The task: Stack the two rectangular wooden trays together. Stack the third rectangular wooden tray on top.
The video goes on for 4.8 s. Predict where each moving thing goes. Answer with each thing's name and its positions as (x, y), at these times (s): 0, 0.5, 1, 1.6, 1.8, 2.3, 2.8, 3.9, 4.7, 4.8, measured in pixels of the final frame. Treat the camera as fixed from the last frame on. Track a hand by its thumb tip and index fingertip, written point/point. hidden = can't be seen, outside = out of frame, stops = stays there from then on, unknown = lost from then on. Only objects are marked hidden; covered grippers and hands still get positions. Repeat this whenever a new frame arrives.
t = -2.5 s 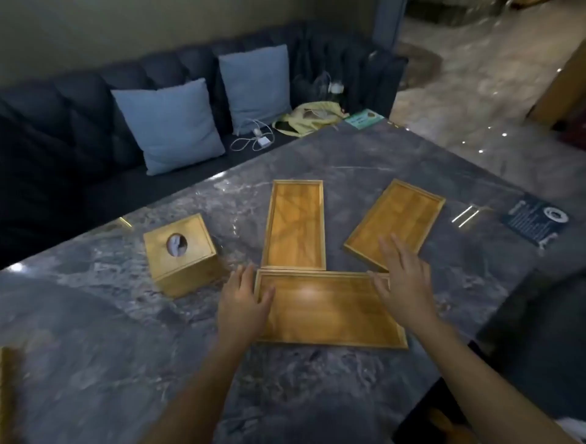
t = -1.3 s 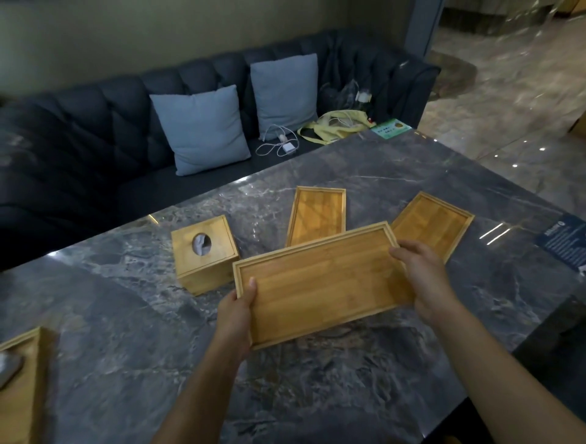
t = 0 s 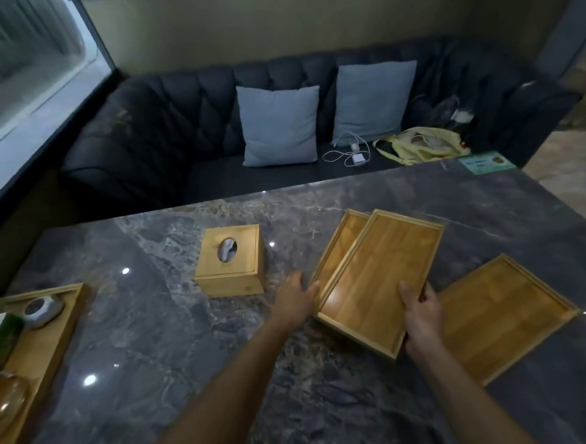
rectangular wooden tray: (381, 279) (370, 279) (360, 304) (339, 295) (338, 294) (336, 295) (331, 288) (331, 287) (323, 287) (323, 287)
rectangular wooden tray: (337, 249) (334, 250) (305, 255) hidden hidden hidden hidden hidden hidden hidden
rectangular wooden tray: (499, 316) (499, 316) (499, 316) (499, 316) (499, 316) (499, 316) (499, 316) (499, 316) (496, 327) (499, 329)
left hand: (318, 278)/(306, 269) (326, 303)/(315, 282) (342, 361)/(327, 330) (320, 331)/(320, 303) (318, 337)/(315, 311) (331, 376)/(329, 344) (310, 361)/(309, 361) (322, 352)/(305, 324) (447, 348)/(414, 302) (450, 337)/(421, 313)
right hand: (401, 278)/(405, 270) (392, 271)/(388, 266) (377, 295)/(370, 286) (361, 288)/(352, 287) (359, 287)/(350, 282) (371, 308)/(362, 304) (365, 313)/(353, 295) (384, 362)/(378, 344) (464, 364)/(502, 355) (480, 365)/(501, 356)

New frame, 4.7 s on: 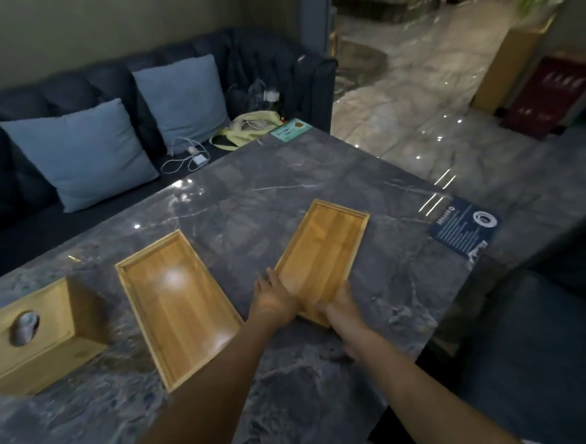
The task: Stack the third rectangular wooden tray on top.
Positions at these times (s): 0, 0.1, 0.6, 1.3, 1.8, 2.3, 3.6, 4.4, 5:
rectangular wooden tray: (321, 258) (323, 258) (292, 248) (168, 295) (175, 299) (175, 300) (172, 300) (172, 303) (170, 304)
left hand: (299, 294)/(266, 270) (297, 284)/(276, 276) (250, 263)/(251, 281) (144, 361)/(150, 360) (155, 347)/(150, 339) (157, 350)/(149, 331) (174, 382)/(168, 373) (173, 390)/(170, 377) (177, 380)/(167, 368)
right hand: (310, 300)/(335, 276) (319, 294)/(334, 278) (325, 264)/(313, 262) (215, 283)/(211, 287) (218, 297)/(226, 289) (225, 294)/(226, 310) (252, 340)/(229, 312) (251, 343)/(231, 315) (239, 341)/(227, 317)

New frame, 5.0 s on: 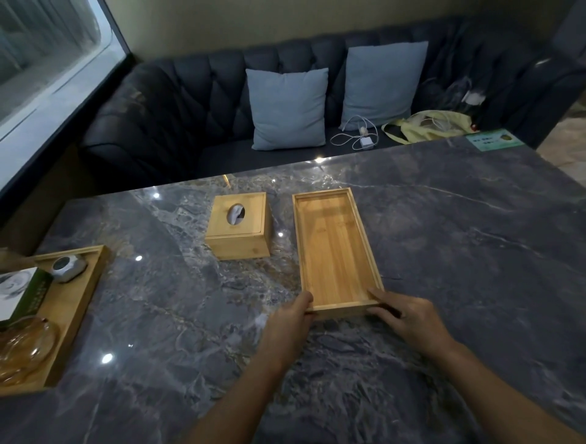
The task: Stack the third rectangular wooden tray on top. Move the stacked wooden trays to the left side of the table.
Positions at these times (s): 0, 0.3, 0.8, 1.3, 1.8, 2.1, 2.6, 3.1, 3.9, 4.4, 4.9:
rectangular wooden tray: (334, 249) (336, 249) (337, 247) (297, 167) (128, 228) (117, 290) (136, 299) (117, 305) (86, 311) (100, 305) (95, 304)
left hand: (314, 309)/(309, 296) (298, 259)/(294, 259) (302, 252)/(301, 242) (251, 171)/(252, 158) (70, 241)/(82, 220) (71, 302)/(87, 283) (98, 314)/(111, 300) (79, 365)/(97, 357) (13, 396)/(42, 378) unknown
right hand: (372, 312)/(371, 286) (383, 261)/(386, 257) (371, 247)/(354, 252) (344, 169)/(325, 170) (189, 218)/(177, 213) (162, 273)/(153, 279) (182, 290)/(181, 289) (162, 293)/(162, 290) (138, 307)/(143, 297) (136, 303)/(142, 295) (132, 300)/(138, 295)

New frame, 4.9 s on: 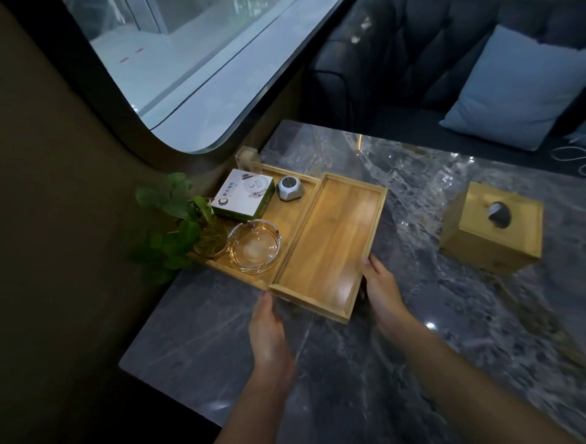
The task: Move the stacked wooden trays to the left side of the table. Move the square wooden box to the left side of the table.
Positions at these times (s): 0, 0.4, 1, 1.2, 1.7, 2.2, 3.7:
square wooden tissue box: (494, 226) (494, 226) (493, 226) (493, 226) (420, 181) (232, 307) (220, 308)
left hand: (269, 294)/(274, 286) (368, 233)/(351, 217) (474, 213)/(460, 219) (479, 218)/(470, 215) (413, 192)/(389, 171) (235, 329)/(212, 303) (212, 324)/(201, 318)
right hand: (362, 255)/(356, 248) (399, 243)/(396, 240) (509, 229)/(511, 227) (505, 227)/(506, 220) (433, 191)/(438, 166) (249, 316)/(243, 278) (240, 311)/(249, 308)

